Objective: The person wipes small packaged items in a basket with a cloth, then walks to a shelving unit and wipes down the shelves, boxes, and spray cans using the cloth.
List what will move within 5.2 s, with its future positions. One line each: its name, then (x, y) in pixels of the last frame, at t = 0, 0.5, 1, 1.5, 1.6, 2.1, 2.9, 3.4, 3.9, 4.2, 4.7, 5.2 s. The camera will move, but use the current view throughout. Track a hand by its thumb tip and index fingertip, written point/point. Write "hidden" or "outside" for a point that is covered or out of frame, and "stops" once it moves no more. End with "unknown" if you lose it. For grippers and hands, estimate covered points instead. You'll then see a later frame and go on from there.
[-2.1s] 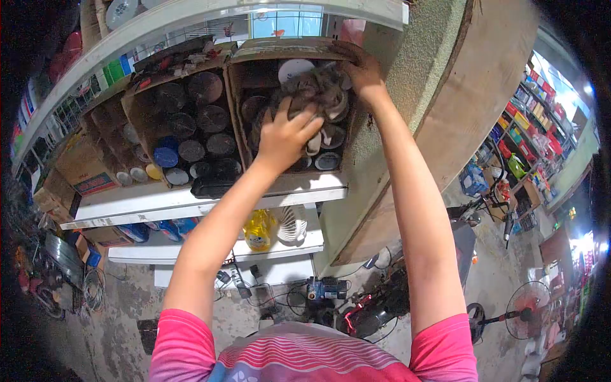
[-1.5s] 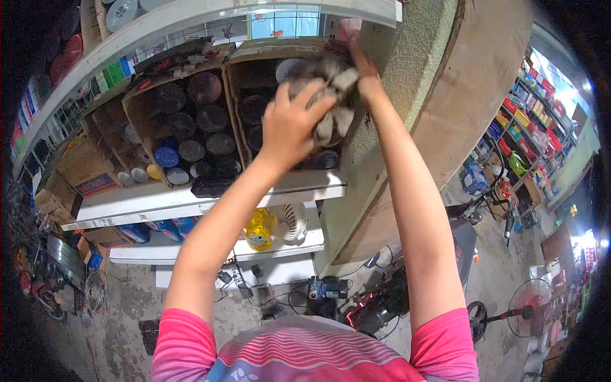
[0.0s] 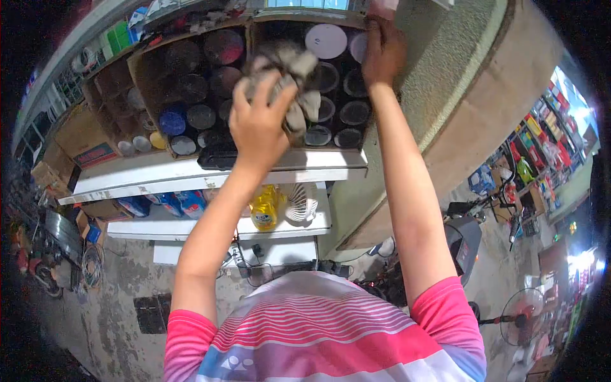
crumpled grey-beige cloth: (284, 81) (290, 136) (325, 123) (361, 92) (352, 111) (330, 34) (323, 140) (294, 97) (317, 57) (326, 80) (331, 137) (358, 63)
left hand: (286, 114)/(295, 86) (291, 167)/(300, 143) (309, 134)/(318, 100) (297, 107)/(291, 77) (297, 108)/(289, 78) (297, 112)/(291, 80) (287, 110)/(277, 76) (279, 120)/(258, 92) (298, 140)/(266, 100) (317, 138)/(288, 93) (341, 152)/(323, 103) (364, 96)/(380, 93)
right hand: (372, 23)/(370, 16) (371, 25)/(369, 19) (320, 148)/(337, 110) (345, 125)/(356, 103) (341, 141)/(352, 118) (329, 68)/(339, 32) (327, 138)/(334, 113) (286, 137)/(284, 116) (323, 74)/(345, 41) (324, 113)/(332, 88) (331, 120)/(331, 96) (372, 18)/(371, 15)

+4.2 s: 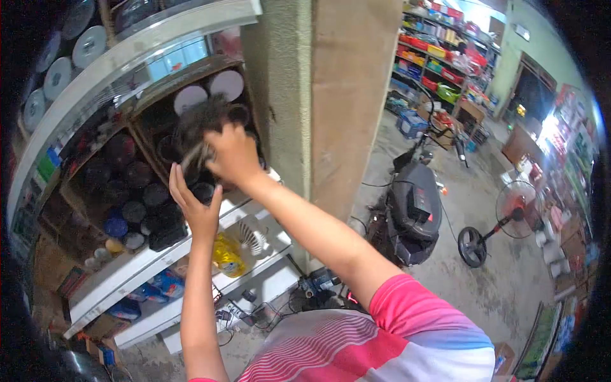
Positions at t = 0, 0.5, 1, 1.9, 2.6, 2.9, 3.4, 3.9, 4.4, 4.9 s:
crumpled grey-beige cloth: (202, 136) (224, 180) (219, 108) (208, 122) (208, 163) (197, 173) (200, 169) (228, 181) (250, 97) (241, 143)
left hand: (217, 186)/(176, 166) (241, 186)/(204, 159) (236, 131)/(247, 122) (190, 117)/(208, 93) (192, 172)/(197, 149) (198, 190)/(209, 170) (201, 176)/(189, 154) (235, 199)/(243, 176) (244, 104)/(242, 76) (246, 157)/(255, 133)
right hand: (214, 163)/(210, 139) (214, 170)/(208, 148) (211, 65)/(214, 59) (210, 71)/(225, 72) (214, 73)/(222, 62) (216, 77)/(220, 65) (226, 79)/(230, 67) (247, 115)/(248, 103) (266, 122)/(283, 87) (206, 93)/(218, 64)

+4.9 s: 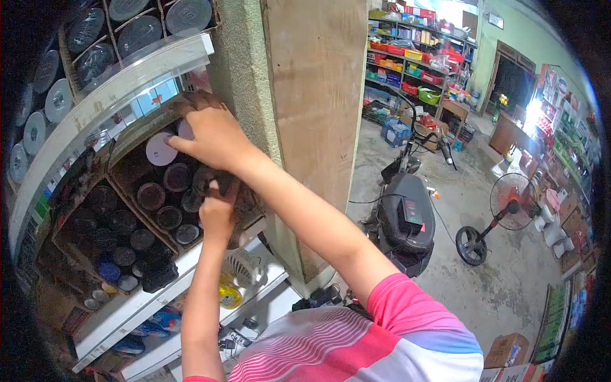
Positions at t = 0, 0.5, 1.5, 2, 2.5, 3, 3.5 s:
crumpled grey-beige cloth: (216, 185) (209, 167) (199, 171) (176, 163) (165, 190) (189, 239) outside
left hand: (224, 198)/(228, 175) (186, 170)/(193, 137) (214, 185)/(213, 182) (194, 176)/(194, 174) (178, 204)/(175, 189) (201, 251)/(197, 239) outside
right hand: (171, 144)/(180, 111) (161, 115)/(166, 107) (164, 115)/(170, 107) (157, 123)/(168, 111) (157, 136)/(165, 118) (175, 135)/(179, 120) (175, 303)/(166, 294)

